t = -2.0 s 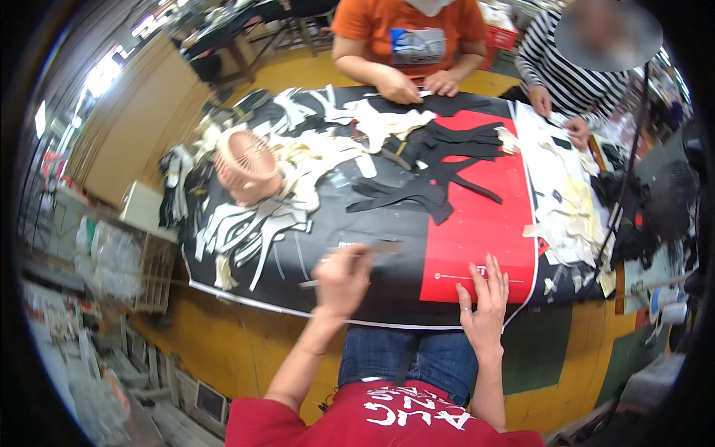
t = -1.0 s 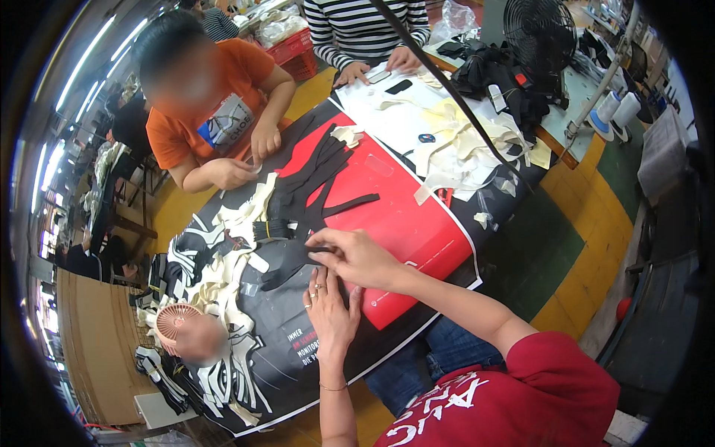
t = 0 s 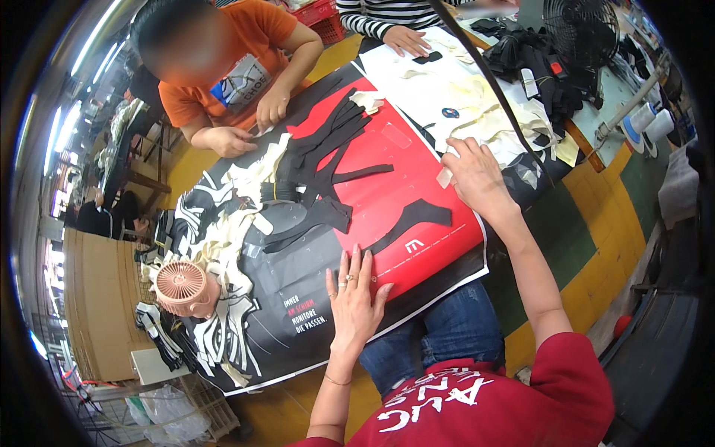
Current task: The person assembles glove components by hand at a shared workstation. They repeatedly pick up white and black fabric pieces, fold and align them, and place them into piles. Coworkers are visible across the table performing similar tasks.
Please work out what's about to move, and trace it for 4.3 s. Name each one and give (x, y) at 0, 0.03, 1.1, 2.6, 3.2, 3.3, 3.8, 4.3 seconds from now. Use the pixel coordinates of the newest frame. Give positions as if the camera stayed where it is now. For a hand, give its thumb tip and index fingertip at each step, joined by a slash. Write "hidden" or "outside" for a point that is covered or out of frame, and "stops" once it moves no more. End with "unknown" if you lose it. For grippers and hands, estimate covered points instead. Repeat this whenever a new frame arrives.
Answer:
white curved fabric piece: (449, 172) (449, 172) (392, 287) (390, 286) (398, 285) (399, 285) (398, 293) (383, 295)
left hand: (388, 284)/(365, 254) (386, 286)/(362, 255) (388, 290)/(389, 281) (394, 303)/(388, 289) (400, 307)/(395, 290) (400, 307)/(395, 290) (397, 305)/(393, 295) (382, 303)/(383, 298)
right hand: (456, 173)/(449, 164) (456, 173)/(450, 164) (422, 288)/(405, 260) (404, 301)/(404, 295) (408, 300)/(407, 294) (409, 300)/(408, 293) (404, 302)/(406, 297) (405, 310)/(411, 303)

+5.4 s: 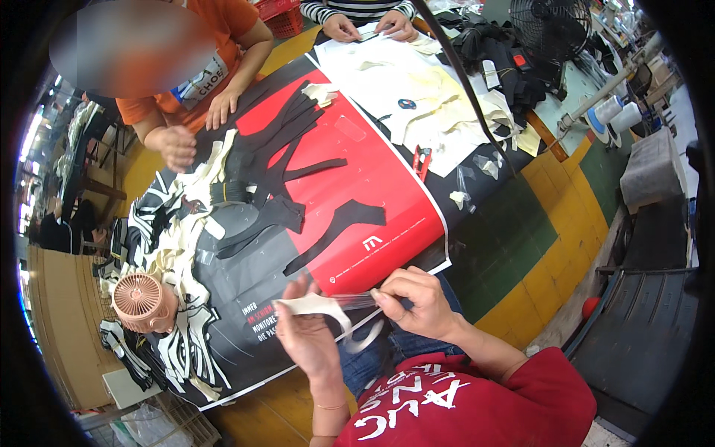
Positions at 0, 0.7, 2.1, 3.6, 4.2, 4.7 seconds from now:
white curved fabric piece: (320, 306) (256, 329) (369, 316) (353, 218) (356, 219) (359, 218)
pale backing strip: (357, 301) (441, 122) hidden hidden hidden hidden
left hand: (272, 306)/(292, 283) (214, 338)/(221, 306) (369, 322)/(349, 316) (341, 230)/(337, 227) (343, 229)/(339, 225) (351, 238)/(349, 221)
right hand: (375, 298)/(385, 300) (453, 113)/(454, 112) (365, 302)/(360, 265) (361, 209)/(366, 187) (365, 212)/(375, 189) (363, 213)/(372, 186)

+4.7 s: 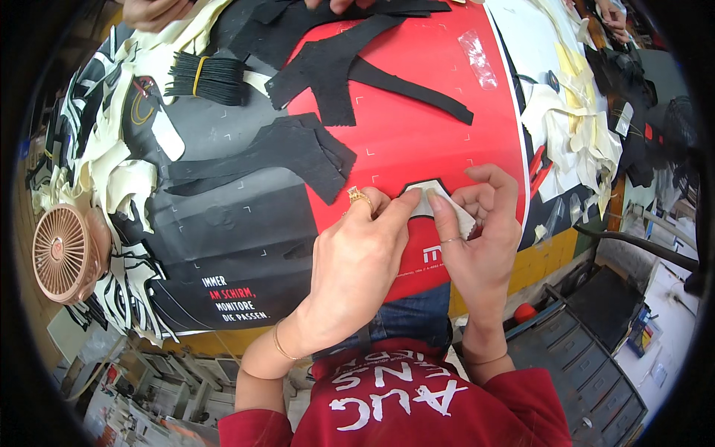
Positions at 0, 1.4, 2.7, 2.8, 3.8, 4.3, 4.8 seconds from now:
white curved fabric piece: (427, 200) (431, 201) (410, 201) stops
left hand: (401, 223)/(409, 196) (388, 231)/(408, 190) (324, 239)/(315, 226) (324, 240)/(316, 226) (314, 254)/(302, 232) (305, 245)/(289, 233) (269, 254)/(256, 244)
right hand: (435, 194)/(469, 166) (471, 221)/(498, 202) (378, 271)/(386, 205) (378, 271)/(385, 205) (343, 304)/(346, 240) (345, 297)/(347, 240) (343, 295)/(347, 236)

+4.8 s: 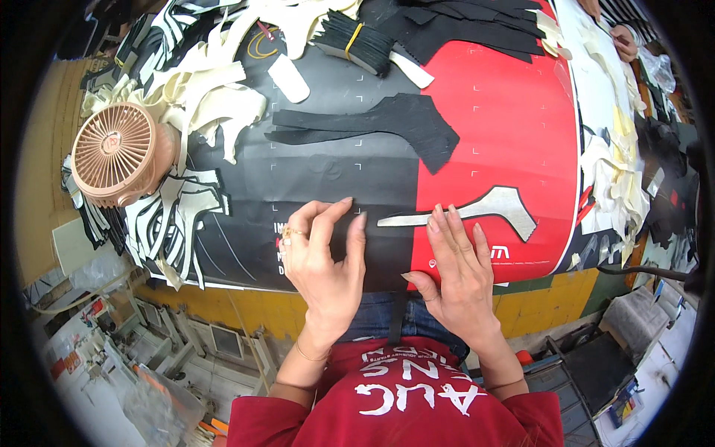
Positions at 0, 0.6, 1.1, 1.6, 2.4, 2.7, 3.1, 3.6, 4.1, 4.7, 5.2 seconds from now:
black curved fabric piece: (480, 207) (477, 202) (433, 210) (193, 210) hidden hidden hidden hidden hidden hidden hidden
white curved fabric piece: (492, 203) (491, 207) (441, 210) (198, 208) hidden hidden hidden hidden hidden hidden hidden
black curved fabric piece: (382, 118) (382, 118) (382, 118) (386, 110) (446, 149) (496, 210) (480, 209) stops
white curved fabric piece: hidden hidden hidden hidden hidden hidden (589, 157) (646, 167) (521, 192) (443, 285) (452, 301)
left hand: (351, 218)/(346, 203) (477, 217)/(474, 191) (424, 227)/(422, 191) (195, 227)/(157, 199) (354, 179)/(330, 131) (337, 185)/(320, 138) (456, 253)/(472, 205) (440, 250)/(451, 207) (452, 295)/(422, 236) (456, 316)/(448, 304) (439, 309)/(444, 297)
right hand: (406, 274)/(430, 219) (537, 274)/(544, 259) (456, 160)/(467, 126) (414, 123)/(434, 100) (483, 163)/(479, 145) (517, 192)/(527, 183) (582, 181)/(595, 159) (657, 157)/(656, 146) (572, 201)/(568, 173) (516, 361)/(467, 251) (448, 332)/(472, 269)

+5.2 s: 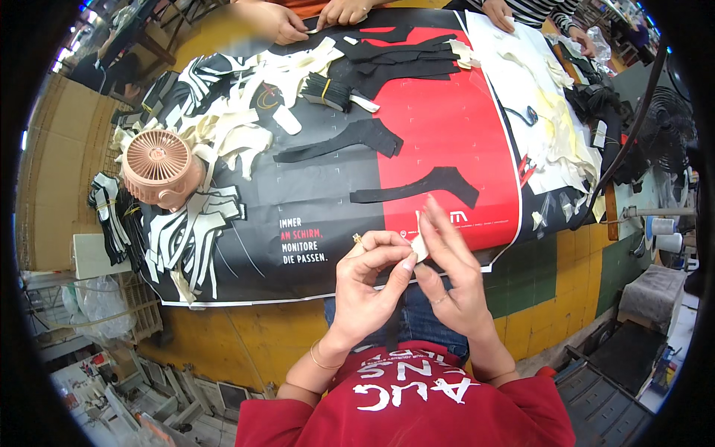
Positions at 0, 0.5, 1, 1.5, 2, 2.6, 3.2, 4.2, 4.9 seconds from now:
white curved fabric piece: (419, 247) (425, 233) (418, 227) (418, 224) (418, 222) (417, 222) (417, 221) (333, 208) (429, 243)
pale backing strip: hidden hidden hidden hidden hidden hidden hidden (538, 164) (535, 145)
left hand: (412, 261)/(414, 249) (424, 259)/(427, 249) (428, 256)/(433, 244) (427, 254)/(428, 242) (428, 251)/(429, 240) (427, 251)/(427, 242) (427, 251)/(427, 242) (292, 268)/(305, 266) (421, 274)/(427, 249)
right hand: (420, 269)/(426, 216) (441, 259)/(441, 244) (441, 259)/(442, 239) (436, 262)/(439, 237) (436, 261)/(440, 237) (436, 260)/(438, 237) (436, 261)/(439, 238) (574, 163)/(569, 163) (424, 259)/(416, 226)

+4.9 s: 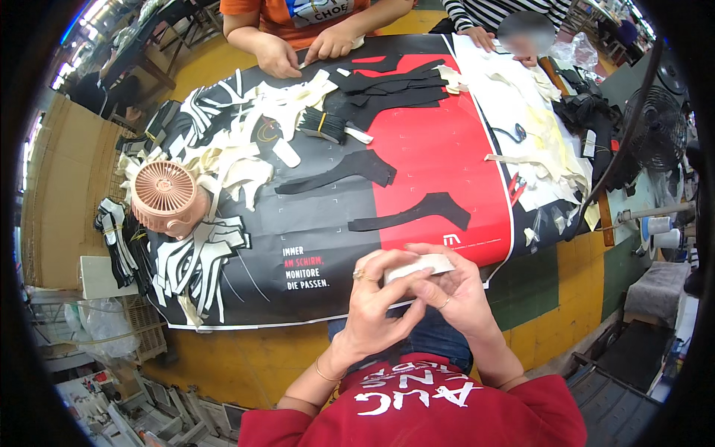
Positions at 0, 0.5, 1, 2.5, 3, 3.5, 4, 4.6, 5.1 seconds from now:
white curved fabric piece: (422, 266) (437, 245) (440, 210) (442, 216) (442, 219) (432, 211) (429, 215) (430, 214) (431, 208)
left hand: (417, 295)/(421, 272) (413, 262)/(412, 246) (421, 230)/(428, 212) (420, 236)/(428, 216) (421, 235)/(427, 217) (414, 228)/(414, 217) (380, 236)/(375, 239) (382, 235)/(374, 238) (368, 240)/(363, 239)
right hand: (418, 282)/(410, 251) (447, 251)/(457, 237) (456, 215)/(457, 208) (467, 230)/(477, 200) (466, 236)/(469, 221) (415, 263)/(433, 213) (417, 258)/(425, 222) (416, 256)/(429, 219) (381, 269)/(388, 232)

